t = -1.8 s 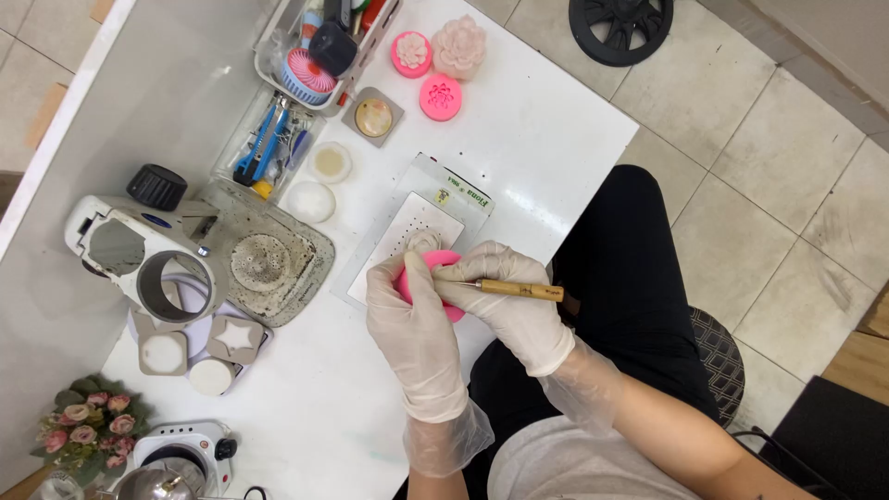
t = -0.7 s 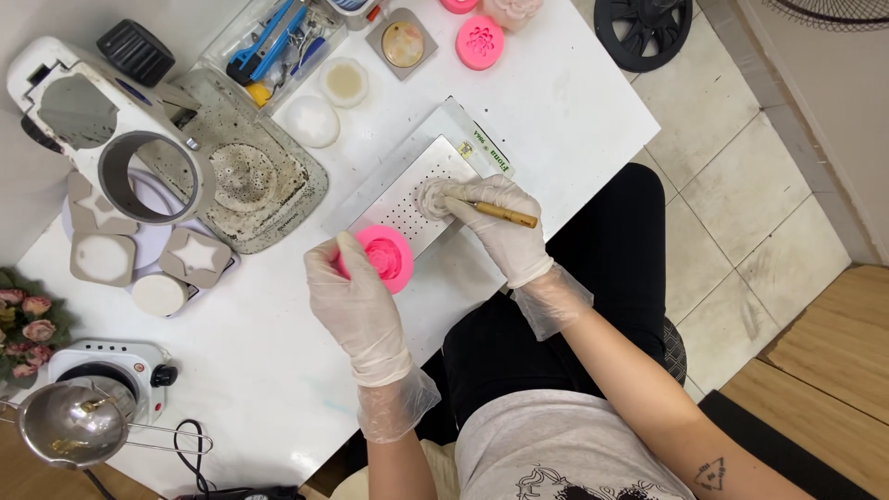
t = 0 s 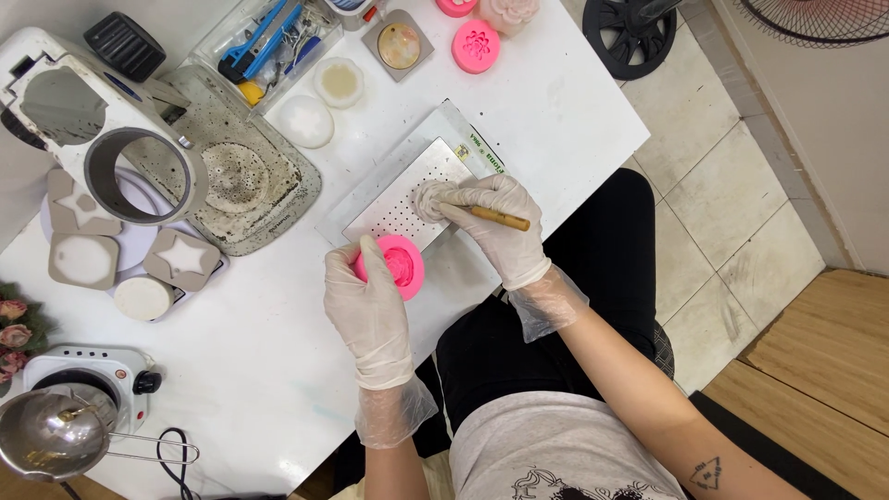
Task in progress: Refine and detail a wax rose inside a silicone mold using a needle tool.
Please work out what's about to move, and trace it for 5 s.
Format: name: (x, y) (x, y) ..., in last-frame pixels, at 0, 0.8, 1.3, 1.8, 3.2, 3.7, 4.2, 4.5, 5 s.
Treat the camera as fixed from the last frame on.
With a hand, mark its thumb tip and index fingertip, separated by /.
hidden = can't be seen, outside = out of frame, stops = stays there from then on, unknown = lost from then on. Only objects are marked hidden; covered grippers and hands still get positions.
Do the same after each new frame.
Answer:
large pink silicone rose mold: (392, 267) (499, 367) (555, 371) (582, 395) hidden (864, 467) hidden outside (572, 372)
wooden-handled needle tool: (482, 212) (535, 277) (537, 295) (560, 298) (583, 245) (750, 228) (879, 241) outside (887, 471)
left hand: (370, 239)/(369, 248) (508, 309)/(529, 296) (573, 317)/(580, 347) (612, 345)/(619, 381) unknown
right hand: (443, 213)/(446, 198) (500, 246)/(496, 222) (531, 265)/(505, 250) (474, 235)/(466, 179) (589, 272)/(580, 263) (713, 239)/(752, 231) (836, 250)/(873, 232) outside (868, 465)/(831, 452)

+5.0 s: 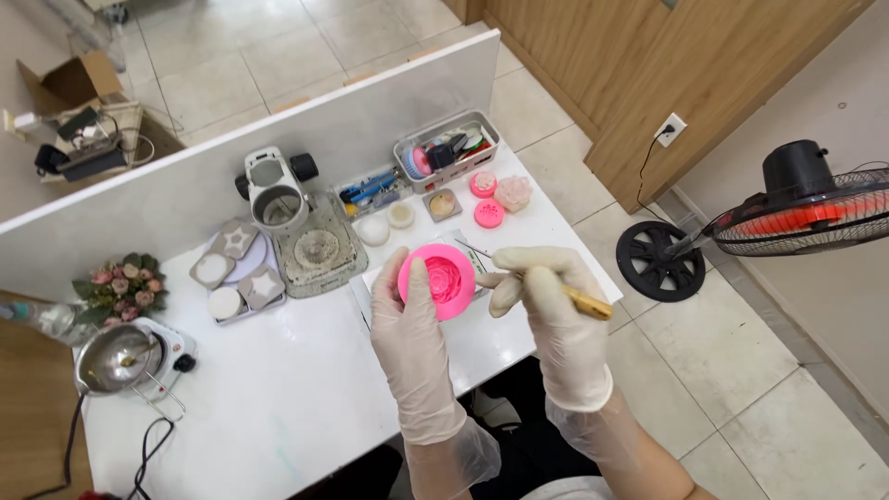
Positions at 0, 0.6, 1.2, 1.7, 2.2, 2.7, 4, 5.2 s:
large pink silicone rose mold: (438, 282) (437, 274) (412, 280) (410, 287) stops
wooden-handled needle tool: (547, 282) (533, 264) (471, 277) (469, 274) (471, 275) (478, 280) (456, 277) (463, 284)
left hand: (412, 266)/(411, 255) (416, 273)/(413, 259) (400, 288)/(391, 282) (397, 291)/(390, 289) (397, 291)/(392, 286) (392, 289)/(388, 285) (388, 283)/(381, 276) (398, 282)/(387, 271)
right hand: (535, 273)/(514, 258) (520, 250)/(493, 251) (457, 266)/(452, 273) (459, 261)/(451, 274) (463, 260)/(452, 276) (466, 267)/(456, 275) (432, 282)/(431, 276) (426, 293)/(426, 288)

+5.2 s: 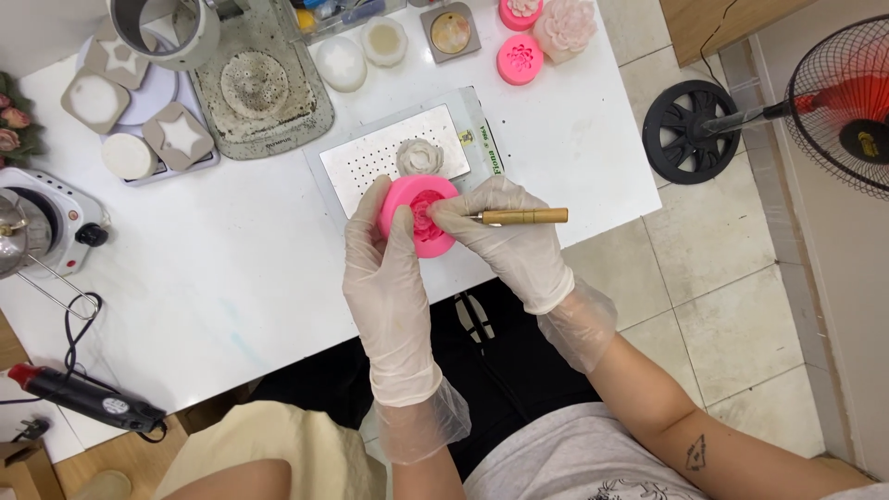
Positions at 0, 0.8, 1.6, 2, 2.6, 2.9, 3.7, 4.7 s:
large pink silicone rose mold: (420, 215) (423, 195) (392, 153) (399, 149) (399, 146) (405, 154) (394, 164) (391, 150)
wooden-handled needle tool: (500, 217) (500, 199) (470, 158) (468, 161) (466, 164) (470, 173) (490, 179) (522, 182)
left hand: (402, 210)/(384, 179) (410, 192)/(383, 163) (384, 166)/(370, 143) (390, 168)/(372, 141) (389, 164)/(374, 139) (390, 163)/(381, 145) (398, 185)/(378, 144) (395, 143)/(361, 120)
right hand: (442, 221)/(442, 212) (446, 201)/(444, 195) (421, 162)/(422, 149) (425, 166)/(425, 154) (424, 166)/(426, 153) (425, 175)/(430, 166) (463, 164)/(449, 174) (498, 159)/(484, 174)

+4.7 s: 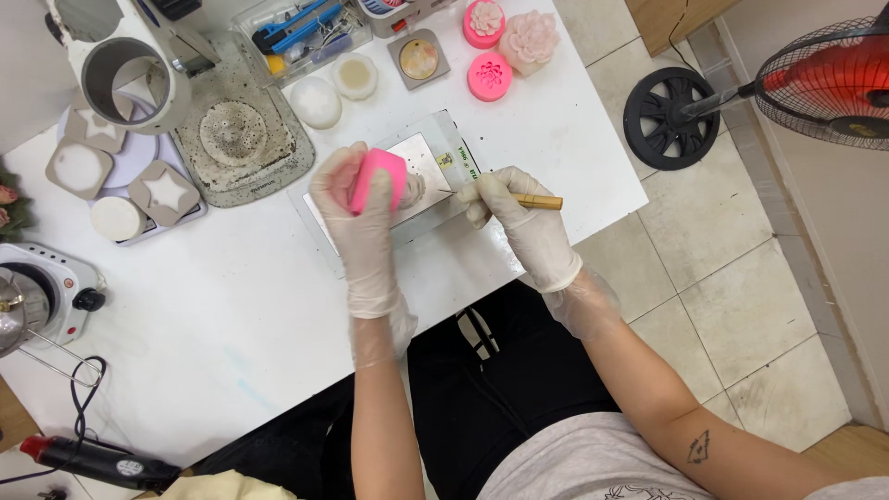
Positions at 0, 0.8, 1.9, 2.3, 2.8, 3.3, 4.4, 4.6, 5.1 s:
large pink silicone rose mold: (379, 182) (396, 189) (307, 237) (321, 279) (333, 290) (377, 342) (448, 348) (441, 363) (437, 371)
wooden-handled needle tool: (513, 200) (443, 247) (482, 179) (425, 211) (489, 226) (564, 337) (578, 388) (569, 401) (549, 404)
left hand: (383, 176)/(346, 156) (429, 195)/(363, 168) (249, 269)/(289, 211) (265, 307)/(303, 251) (254, 329)/(314, 239) (370, 400)/(292, 307) (409, 336)/(411, 320) (393, 337)/(414, 343) (388, 332)/(408, 377)
right hand: (486, 181)/(474, 196) (406, 237)/(415, 208) (446, 176)/(445, 184) (390, 224)/(410, 175) (448, 207)/(444, 190) (522, 309)/(495, 295) (540, 362)/(508, 372) (537, 375)/(502, 380) (512, 378)/(486, 377)

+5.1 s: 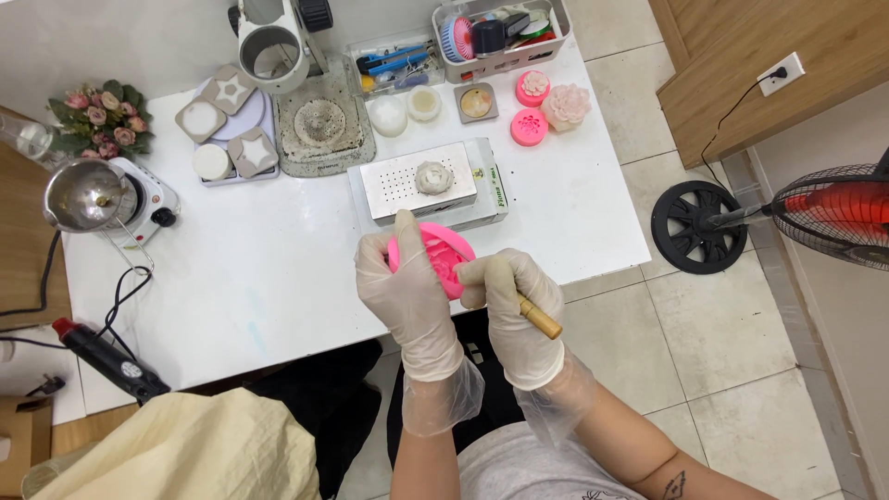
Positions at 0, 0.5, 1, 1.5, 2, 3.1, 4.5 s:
large pink silicone rose mold: (433, 260) (429, 261) (428, 258) (428, 258) (425, 256) (415, 261) (422, 270)
wooden-handled needle tool: (514, 300) (520, 278) (514, 281) (513, 293) (507, 290) (492, 304) (473, 274)
left hand: (405, 216)/(411, 259) (403, 218)/(410, 259) (397, 215)/(404, 259) (391, 213)/(402, 256) (388, 215)/(400, 259) (375, 222)/(390, 259) (397, 227)/(412, 252)
right hand: (488, 264)/(469, 275) (502, 245)/(480, 265) (498, 251)/(472, 267) (494, 265)/(468, 275) (489, 265)/(465, 275) (467, 288)/(454, 295) (435, 264)/(445, 250)

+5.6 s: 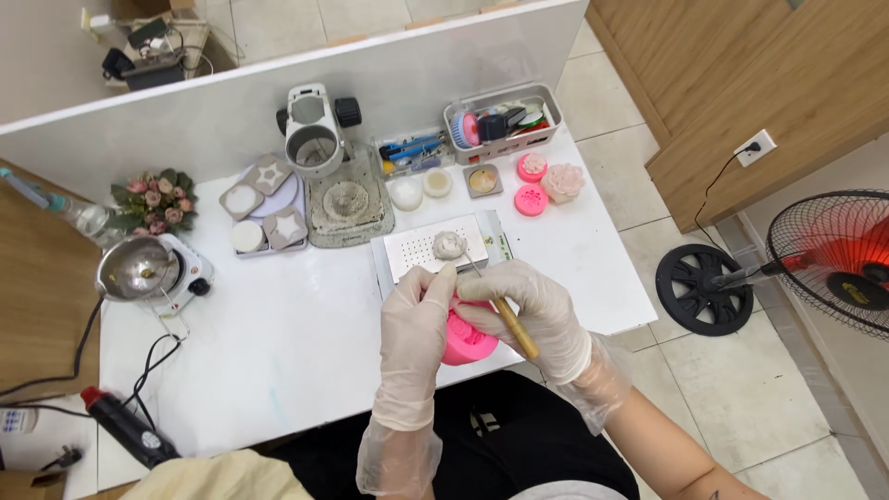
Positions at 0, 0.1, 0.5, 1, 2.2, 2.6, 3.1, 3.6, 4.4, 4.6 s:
large pink silicone rose mold: (465, 335) (467, 335) (465, 333) (460, 328) (405, 398) (407, 399) (405, 402) (405, 406) (403, 406) (407, 397)
wooden-handled needle tool: (503, 308) (500, 310) (493, 324) (491, 342) (465, 251) (470, 255) (475, 248) (438, 253) (478, 222) (513, 229)
left hand: (447, 268)/(447, 296) (450, 268)/(449, 298) (452, 271)/(452, 296) (450, 274)/(447, 299) (386, 361)/(390, 383) (387, 361)/(391, 382) (384, 365)/(391, 385) stops
right hand: (466, 313)/(473, 285) (466, 316)/(472, 291) (480, 328)/(465, 303) (487, 331)/(457, 309) (456, 258)/(458, 243) (457, 261)/(458, 246) (458, 251)/(460, 241) (443, 258)/(444, 239) (463, 225)/(463, 228) (492, 228)/(480, 241)

